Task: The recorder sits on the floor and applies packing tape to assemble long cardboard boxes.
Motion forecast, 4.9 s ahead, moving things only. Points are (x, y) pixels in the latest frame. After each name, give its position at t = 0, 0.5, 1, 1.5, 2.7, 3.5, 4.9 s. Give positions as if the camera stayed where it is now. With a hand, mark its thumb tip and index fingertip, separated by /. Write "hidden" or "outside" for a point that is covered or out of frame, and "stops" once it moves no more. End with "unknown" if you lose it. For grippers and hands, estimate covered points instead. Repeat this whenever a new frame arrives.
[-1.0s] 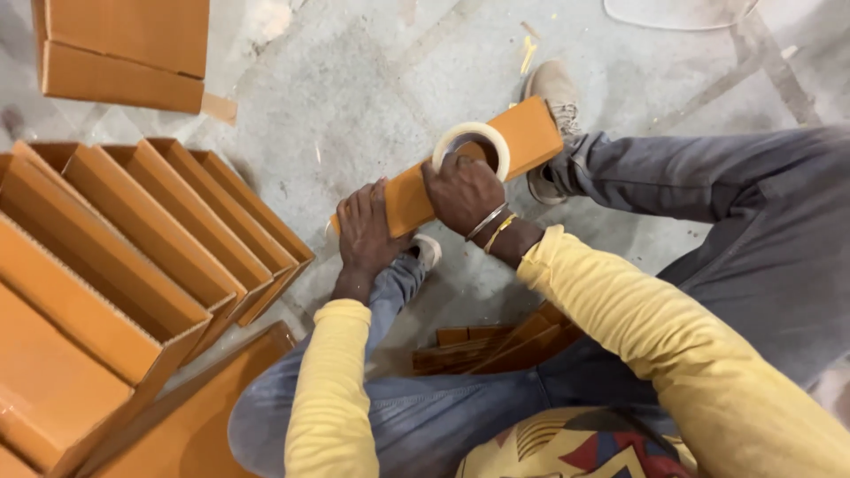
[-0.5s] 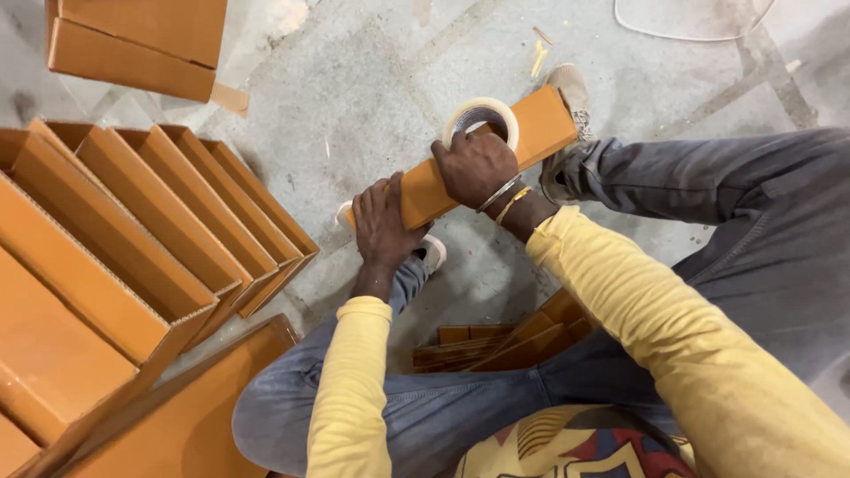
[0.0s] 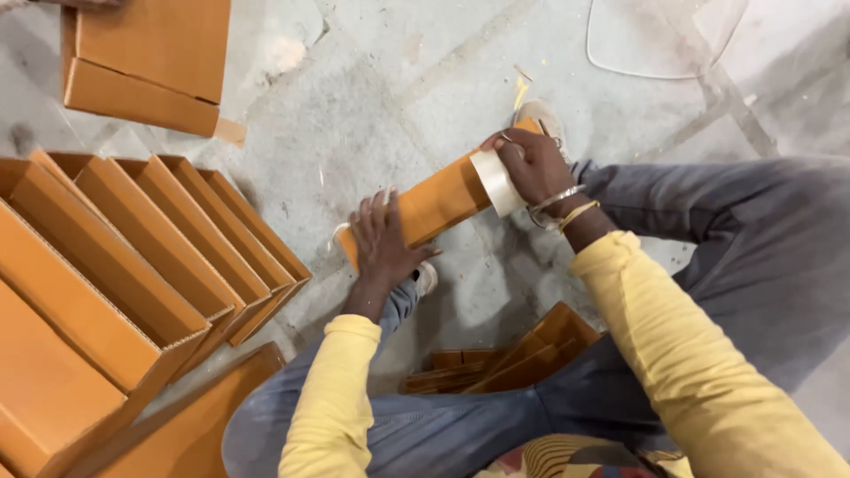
roll of clear packing tape: (498, 182) (511, 149) (505, 178) (508, 182) (525, 211) (540, 212) (511, 193)
long narrow orange cardboard box: (438, 199) (447, 182) (447, 182) (449, 170) (449, 176) (448, 165) (454, 171)
left hand: (438, 236)/(397, 178) (499, 121)/(503, 117) (475, 117)/(472, 121) (491, 109)/(498, 121) (487, 188)/(493, 133) (539, 191)/(546, 184) (504, 135)/(490, 113)
right hand: (503, 136)/(491, 142) (515, 135)/(531, 94) (498, 154)/(512, 124) (505, 157)/(509, 146) (520, 200)/(516, 205) (535, 211)/(549, 190) (536, 179)/(536, 173)

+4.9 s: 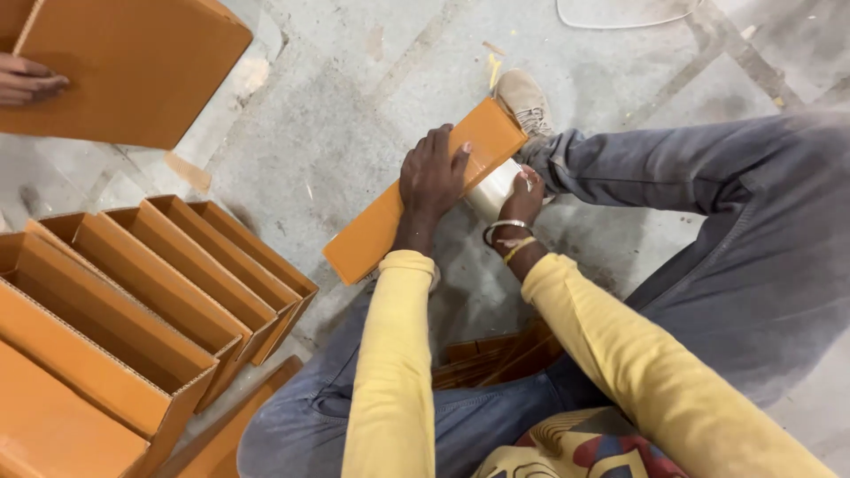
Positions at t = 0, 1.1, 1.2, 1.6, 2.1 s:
roll of clear packing tape: (495, 193) (395, 342) (385, 345) (371, 305) (379, 298)
long narrow orange cardboard box: (425, 190) (411, 208) (411, 208) (411, 208) (409, 198)
left hand: (467, 148)/(449, 126) (347, 224)/(348, 223) (334, 210)/(336, 207) (349, 203)/(340, 197) (361, 204)/(365, 209)
right hand: (519, 175)/(519, 168) (380, 345)/(385, 273) (372, 351)/(370, 292) (353, 290)/(355, 266) (374, 275)/(377, 262)

